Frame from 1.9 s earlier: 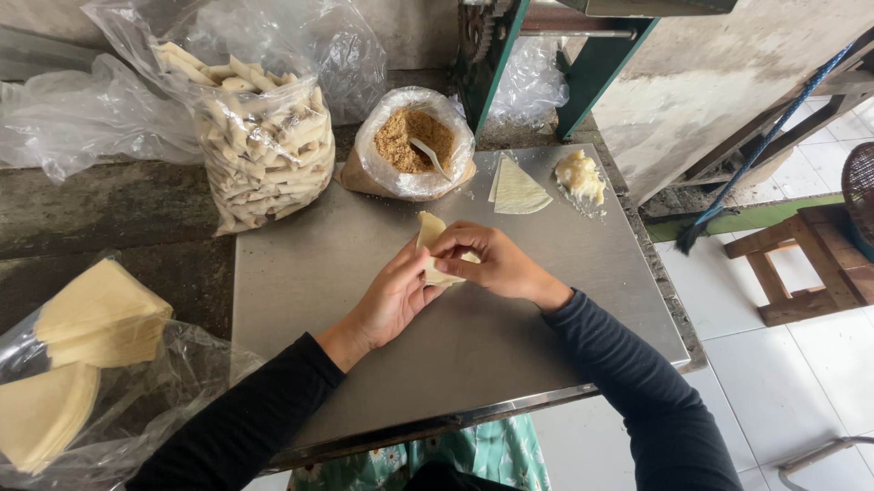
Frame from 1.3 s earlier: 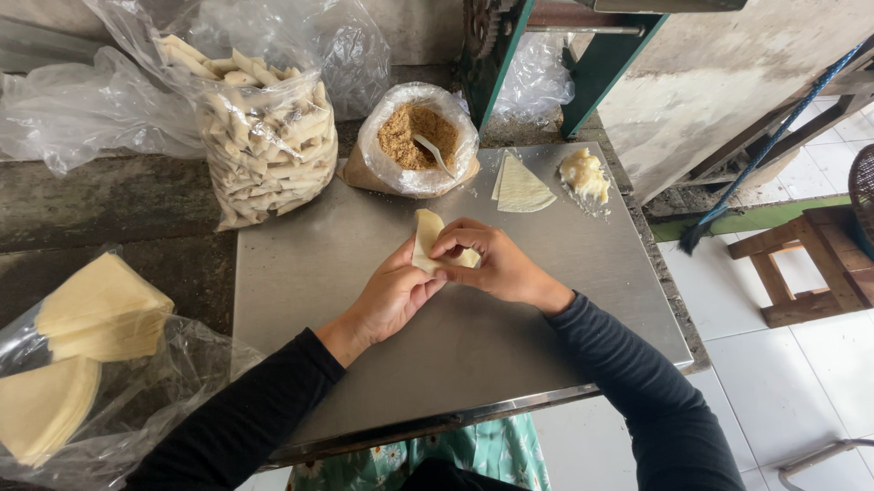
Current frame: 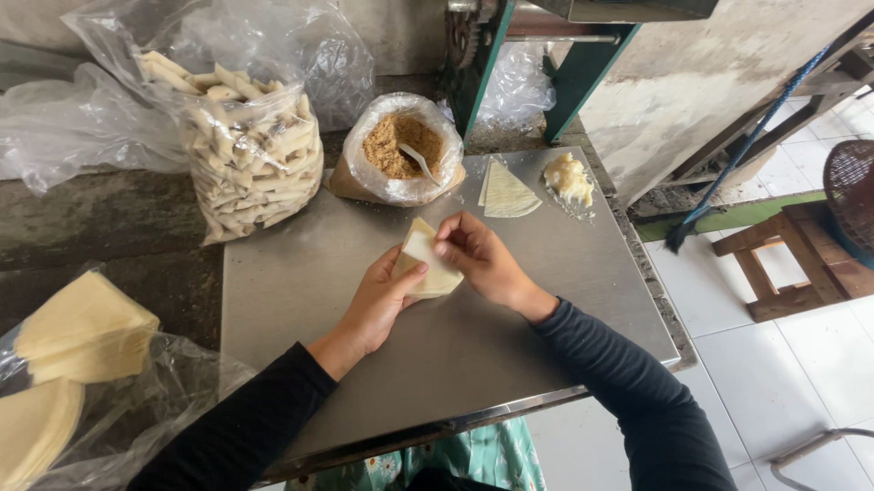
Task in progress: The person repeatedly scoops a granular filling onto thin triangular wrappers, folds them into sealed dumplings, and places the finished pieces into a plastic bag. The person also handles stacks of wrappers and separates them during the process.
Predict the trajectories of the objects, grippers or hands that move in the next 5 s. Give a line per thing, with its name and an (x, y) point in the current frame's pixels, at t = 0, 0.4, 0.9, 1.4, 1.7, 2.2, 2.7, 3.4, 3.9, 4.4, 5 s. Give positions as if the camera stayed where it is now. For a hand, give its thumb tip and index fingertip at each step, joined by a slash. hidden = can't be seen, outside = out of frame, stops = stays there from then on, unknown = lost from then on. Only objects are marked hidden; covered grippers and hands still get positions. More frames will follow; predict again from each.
thin triangular wrapper: (427, 252) (456, 237) (508, 189) (501, 189) (508, 197) (508, 197) hidden hidden hidden hidden hidden
thin triangular wrapper: hidden hidden hidden hidden hidden hidden (503, 185) (508, 199) (507, 197) (517, 206) (517, 206)
left hand: (422, 265)/(429, 245) (423, 267)/(429, 250) (421, 268)/(431, 253) (422, 268)/(432, 252) (401, 251)/(433, 248) (379, 244)/(433, 240) (420, 263)/(429, 244) (424, 268)/(423, 243) (425, 269)/(423, 242) (420, 274)/(430, 243) (423, 283)/(434, 246)
right hand: (435, 253)/(434, 243) (463, 227)/(449, 218) (522, 186)/(522, 179) (510, 205)/(505, 199) (486, 218)/(490, 198) (430, 277)/(427, 268) (531, 174)/(519, 169) (518, 209)/(509, 203) (519, 218)/(508, 212) (456, 295)/(442, 260) (442, 268)/(436, 259)

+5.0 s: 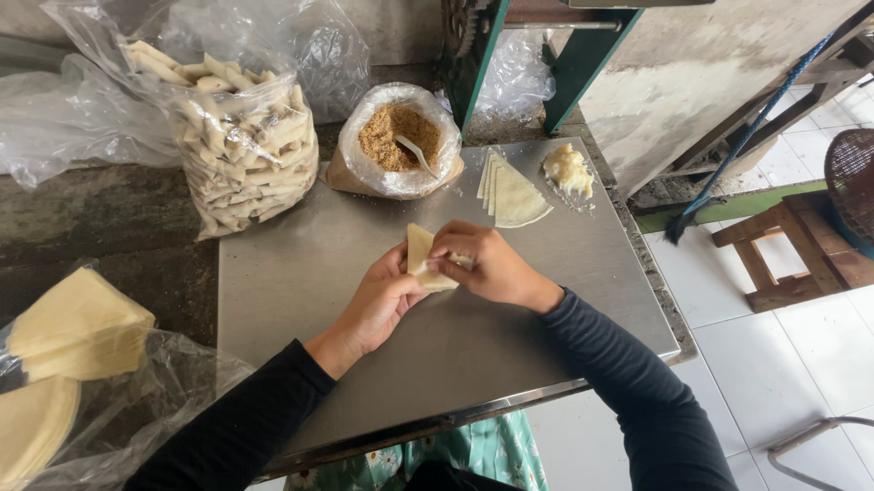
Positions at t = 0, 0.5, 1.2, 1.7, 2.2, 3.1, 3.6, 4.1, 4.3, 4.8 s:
thin triangular wrapper: hidden (531, 151) (514, 197) (520, 202) (520, 202) (520, 202) (520, 202) hidden hidden hidden
thin triangular wrapper: hidden hidden hidden hidden hidden (442, 245) (538, 175) (515, 198) (512, 195) (522, 211)
right hand: (440, 263)/(434, 254) (535, 177)/(530, 171) (521, 215)/(512, 213) (497, 236)/(493, 214) (447, 292)/(435, 269) (457, 239)/(450, 236) (560, 165)/(548, 163) (520, 207)/(515, 201) (518, 217)/(511, 211) (536, 201)/(528, 196)

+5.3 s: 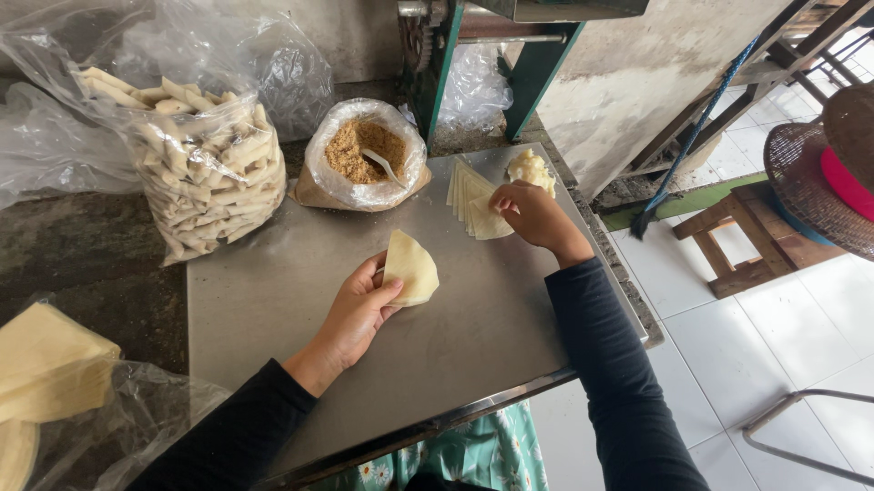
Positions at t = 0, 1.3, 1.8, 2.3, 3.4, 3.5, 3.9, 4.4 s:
right hand: (502, 208)/(491, 198) (524, 215)/(529, 214) (483, 240)/(485, 232) (480, 236)/(484, 233) (484, 239)/(482, 231) (463, 258)/(461, 242) (423, 290)/(416, 273) (423, 281)/(416, 273)

